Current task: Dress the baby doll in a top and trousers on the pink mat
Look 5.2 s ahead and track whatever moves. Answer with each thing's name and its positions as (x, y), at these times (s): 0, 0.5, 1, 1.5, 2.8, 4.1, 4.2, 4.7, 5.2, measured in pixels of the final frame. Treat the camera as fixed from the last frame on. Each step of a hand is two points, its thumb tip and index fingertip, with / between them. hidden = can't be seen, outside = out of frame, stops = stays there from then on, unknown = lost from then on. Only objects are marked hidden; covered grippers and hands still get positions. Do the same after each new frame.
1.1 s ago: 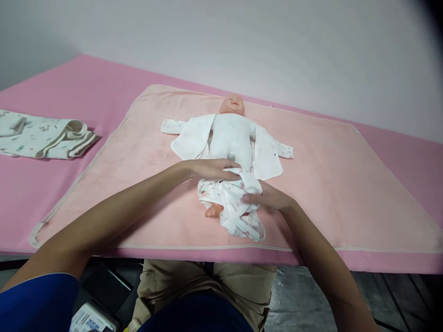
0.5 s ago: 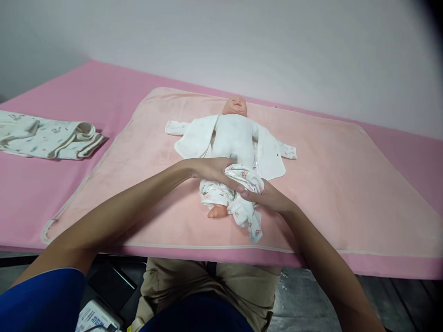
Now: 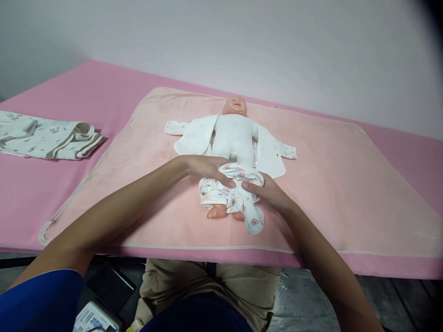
white floral baby trousers: (235, 192) (234, 198) (230, 196) (235, 202) (230, 191) (236, 201) (238, 201) (247, 214) (248, 210)
left hand: (233, 193)/(239, 188) (231, 191)/(238, 192) (226, 198)/(231, 197) (219, 206)/(230, 202) (228, 185)/(237, 184) (245, 205)/(249, 197) (242, 202)/(247, 194) (240, 207)/(247, 197) (238, 206)/(249, 195)
right hand: (241, 187)/(234, 178) (246, 204)/(233, 191) (244, 214)/(229, 195) (245, 214)/(229, 200) (244, 186)/(231, 175) (232, 214)/(239, 191) (238, 213)/(244, 199) (252, 225)/(263, 212) (255, 217)/(253, 213)

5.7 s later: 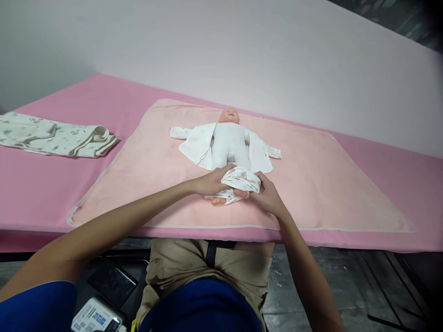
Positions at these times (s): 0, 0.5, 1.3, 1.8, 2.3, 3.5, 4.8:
white floral baby trousers: (237, 183) (239, 180) (231, 182) (230, 184) (230, 175) (229, 170) (225, 165)
baby doll: (230, 148) (229, 147) (229, 146) (229, 146) (229, 146) (227, 145) (230, 139)
left hand: (236, 187)/(242, 177) (236, 185)/(240, 184) (239, 158)/(233, 169) (224, 163)/(213, 165) (226, 142)/(215, 147) unknown
right hand: (246, 192)/(248, 184) (244, 184)/(247, 177) (243, 159)/(243, 168) (240, 168)/(247, 171) (240, 144)/(249, 153) (243, 138)/(238, 145) unknown

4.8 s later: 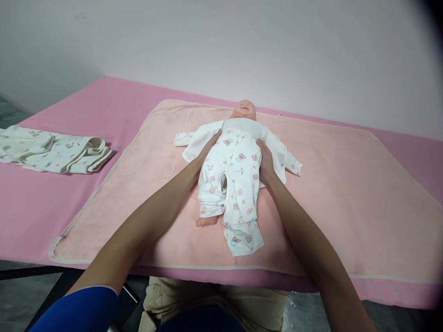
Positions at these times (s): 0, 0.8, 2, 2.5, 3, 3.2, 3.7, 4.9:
white floral baby trousers: (233, 181) (234, 179) (229, 179) (228, 197) (232, 197) (229, 193) (224, 194) (227, 188)
baby doll: (239, 149) (239, 152) (236, 159) stops
left hand: (225, 129)/(234, 147) (240, 129)/(229, 134) (206, 217)/(202, 216) (200, 265)/(202, 242) (224, 253)/(224, 244) (213, 214)/(206, 205) (212, 220)/(221, 204) (208, 180)/(208, 177)

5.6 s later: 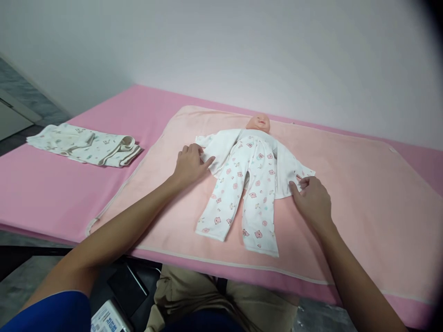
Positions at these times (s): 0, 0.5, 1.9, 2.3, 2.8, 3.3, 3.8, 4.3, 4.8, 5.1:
left hand: (213, 160)/(204, 159) (243, 157)/(244, 152) (253, 155)/(250, 157) (252, 154)/(250, 158) (255, 153)/(248, 159) (255, 154)/(250, 157) (254, 144)/(251, 142) (254, 143)/(248, 144) (259, 141)/(247, 143) (260, 142)/(251, 146)
right hand: (290, 184)/(297, 186) (271, 163)/(277, 166) (261, 153)/(262, 159) (257, 155)/(259, 152) (252, 156)/(259, 154) (253, 156)/(259, 155) (266, 143)/(263, 137) (260, 141)/(263, 138) stops

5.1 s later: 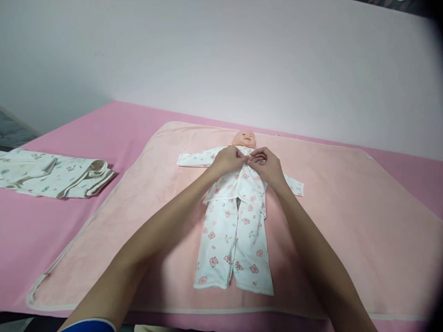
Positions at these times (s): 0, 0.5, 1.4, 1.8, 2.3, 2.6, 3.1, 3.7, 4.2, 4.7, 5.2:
left hand: (248, 161)/(239, 165) (247, 161)/(233, 160) (242, 148)/(243, 147) (245, 146)/(245, 146) (248, 147)/(246, 149) (246, 146)/(245, 147) (246, 146)/(245, 147) (244, 147)/(244, 147) (244, 149)/(241, 147) (244, 148)/(241, 147) (185, 157)/(178, 158)
right hand: (247, 162)/(252, 157) (247, 163)/(251, 158) (251, 152)/(250, 149) (247, 147)/(249, 147) (246, 148)/(247, 147) (247, 150)/(247, 147) (247, 149)/(249, 147) (247, 148)/(249, 147) (245, 151)/(246, 149) (245, 150)/(247, 151) (294, 178)/(296, 180)

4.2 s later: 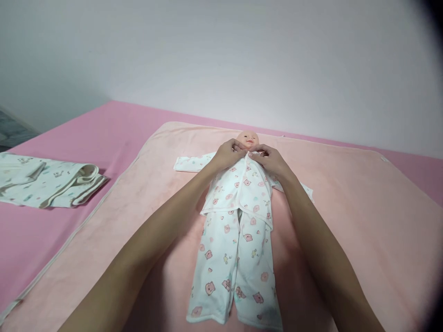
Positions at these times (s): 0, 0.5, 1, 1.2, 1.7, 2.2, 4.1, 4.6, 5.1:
left hand: (247, 153)/(243, 150) (247, 151)/(244, 150) (183, 160)/(176, 161) (181, 157)/(175, 161) (235, 153)/(234, 150) (254, 156)/(250, 152) (251, 154)/(247, 153) stops
right hand: (248, 154)/(250, 152) (248, 153)/(250, 154) (302, 184)/(305, 186) (305, 184)/(309, 193) unknown

